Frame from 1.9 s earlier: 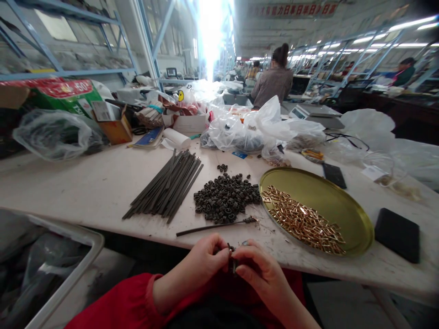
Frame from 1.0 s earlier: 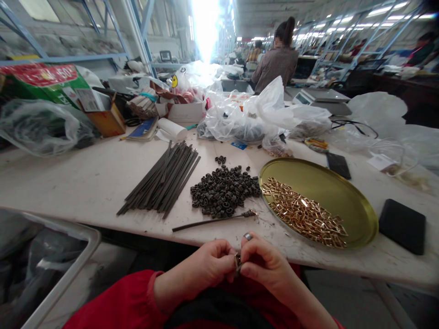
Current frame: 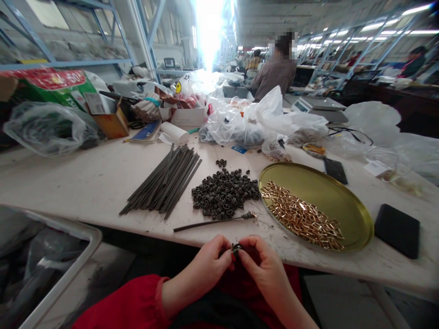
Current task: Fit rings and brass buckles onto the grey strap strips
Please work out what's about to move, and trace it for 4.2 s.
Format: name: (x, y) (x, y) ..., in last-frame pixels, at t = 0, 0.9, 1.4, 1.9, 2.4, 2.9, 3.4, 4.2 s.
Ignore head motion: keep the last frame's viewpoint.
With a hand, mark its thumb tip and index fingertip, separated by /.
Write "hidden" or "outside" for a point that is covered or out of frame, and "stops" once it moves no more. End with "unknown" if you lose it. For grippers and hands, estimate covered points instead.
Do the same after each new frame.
right hand: (238, 251)/(239, 247) (237, 257)/(234, 243) (248, 252)/(242, 242) (249, 260)/(240, 250) (244, 254)/(240, 242) (240, 251)/(234, 250) (238, 253)/(234, 245) (237, 247)/(233, 240)

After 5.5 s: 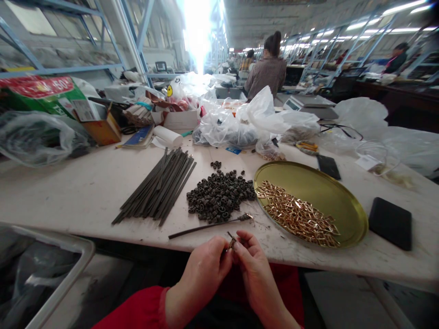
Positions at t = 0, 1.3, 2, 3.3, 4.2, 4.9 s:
grey strap with brass buckle: (231, 243) (232, 238) (234, 252) (230, 248) stops
right hand: (235, 244)/(239, 235) (236, 243)/(232, 236) (232, 250)/(232, 248) (236, 249)/(231, 247) (233, 245)/(236, 248) (233, 246)/(235, 250)

